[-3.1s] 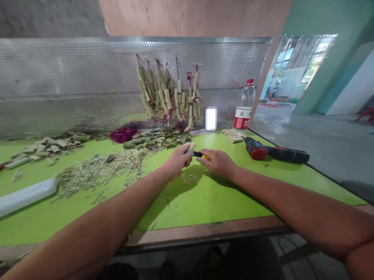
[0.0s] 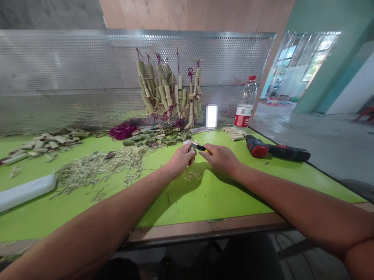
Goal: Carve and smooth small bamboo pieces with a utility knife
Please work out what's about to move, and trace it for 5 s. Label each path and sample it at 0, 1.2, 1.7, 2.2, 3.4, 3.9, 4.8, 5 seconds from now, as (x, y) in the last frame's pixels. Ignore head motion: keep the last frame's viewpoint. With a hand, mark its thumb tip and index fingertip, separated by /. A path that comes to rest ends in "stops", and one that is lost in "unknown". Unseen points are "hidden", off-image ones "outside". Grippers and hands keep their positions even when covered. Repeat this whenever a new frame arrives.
yellow and black utility knife: (204, 149) (211, 146) (213, 148) (210, 154) (202, 159) (214, 148) (216, 151) (213, 143)
left hand: (197, 152)/(195, 155) (195, 146)/(195, 149) (200, 156)/(199, 151) (192, 143)/(194, 146) (193, 144)/(196, 150) (193, 146)/(190, 144) (197, 146)/(200, 142) (196, 145)/(200, 142)
right hand: (201, 152)/(204, 152) (206, 150)/(210, 144) (203, 152)/(204, 153) (200, 159)/(203, 160) (200, 158)/(206, 164) (202, 153)/(206, 150) (207, 149)/(208, 150) (209, 145)/(205, 143)

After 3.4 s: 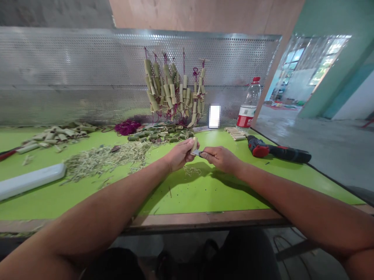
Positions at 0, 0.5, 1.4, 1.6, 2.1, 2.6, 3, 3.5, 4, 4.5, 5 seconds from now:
yellow and black utility knife: (204, 156) (216, 145) (217, 148) (215, 141) (208, 146) stops
left hand: (195, 140)/(198, 147) (196, 142)/(193, 140) (199, 142)/(203, 139) (199, 141)/(202, 138) (202, 146)/(201, 135) (202, 144)/(202, 144) (203, 145)/(204, 140) (203, 145)/(204, 139) unknown
right hand: (202, 154)/(207, 160) (204, 149)/(208, 147) (209, 145)/(210, 147) (211, 141)/(207, 141) (205, 149)/(204, 147) stops

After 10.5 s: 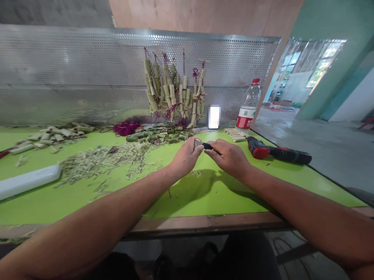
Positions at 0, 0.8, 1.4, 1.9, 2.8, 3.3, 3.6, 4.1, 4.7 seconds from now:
yellow and black utility knife: (209, 147) (210, 147) (211, 146) (209, 146) (210, 145) (211, 146) (211, 145) (221, 144) (245, 153)
small pale bamboo piece: (195, 143) (195, 144) (195, 143) (194, 143) (195, 143) (196, 143) (196, 144) (204, 171) (173, 144)
left hand: (202, 146)/(201, 144) (202, 144)/(202, 144) (204, 146)/(203, 145) (203, 145)/(203, 143) (202, 146)/(202, 144) (202, 145)/(203, 143) (202, 144)/(200, 149) (208, 175)/(213, 178) (179, 145)/(177, 147)
right hand: (207, 151)/(205, 147) (206, 151)/(205, 148) (206, 152)/(205, 147) (206, 152)/(204, 147) (206, 152)/(205, 147) (206, 152)/(205, 147) (206, 150)/(206, 148) (221, 147)/(223, 148) (186, 152)/(185, 140)

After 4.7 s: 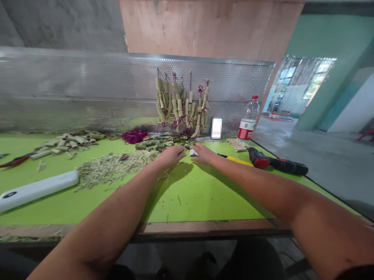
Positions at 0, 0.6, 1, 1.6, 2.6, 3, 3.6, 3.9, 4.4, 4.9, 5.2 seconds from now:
small pale bamboo piece: (181, 152) (181, 146) (195, 151) (206, 157) (215, 162) (209, 164) (211, 164) (209, 163) (208, 159) (212, 164) (205, 156)
small grey-white sandpaper sheet: (193, 152) (203, 150) (217, 156) (225, 151) (226, 151) (215, 159) (219, 160) (221, 157) (224, 153) (224, 153) (221, 160)
left hand: (187, 154)/(184, 156) (190, 149)/(186, 149) (204, 157)/(201, 157) (211, 162)/(209, 161) (219, 170)/(220, 168) (215, 169)/(212, 169) (217, 169)/(212, 168) (214, 168)/(212, 166) (213, 165)/(211, 166) (216, 168)/(213, 169) (213, 158)/(207, 161)
right hand: (192, 160)/(191, 149) (203, 142)/(203, 147) (211, 147)/(208, 153) (212, 148)/(215, 151) (221, 142)/(222, 148) (211, 149)/(213, 153) (212, 148)/(214, 151) (215, 146)/(215, 151) (219, 143)/(220, 149) (218, 144)/(220, 149) (212, 152)/(214, 153)

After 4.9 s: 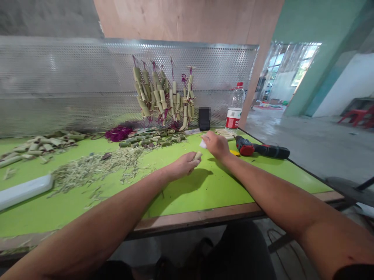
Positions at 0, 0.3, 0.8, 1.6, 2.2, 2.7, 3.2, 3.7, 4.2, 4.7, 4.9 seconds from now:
small pale bamboo piece: (198, 156) (189, 149) (192, 148) (199, 154) (197, 154) (197, 156) (197, 154) (198, 154) (196, 161) (195, 153) (196, 154)
small grey-white sandpaper sheet: (203, 143) (199, 150) (199, 151) (201, 144) (201, 148) (199, 153) (205, 146) (214, 140) (201, 150) (206, 146) (204, 147)
left hand: (201, 160)/(198, 161) (198, 150)/(193, 154) (198, 152)/(196, 153) (203, 160)/(200, 161) (202, 160)/(199, 162) (202, 160)/(200, 161) (203, 158)/(200, 159) (201, 158)/(205, 157) (203, 167)/(204, 164) (199, 155)/(200, 157) (200, 155)/(198, 158)
right hand: (203, 136)/(206, 140) (197, 144)/(200, 145) (195, 138)/(198, 145) (201, 135)/(209, 144) (198, 138)/(207, 147) (192, 142)/(201, 150) (203, 132)/(210, 144) (212, 126)/(218, 138) (199, 138)/(208, 146) (205, 131)/(209, 143) (204, 133)/(209, 145)

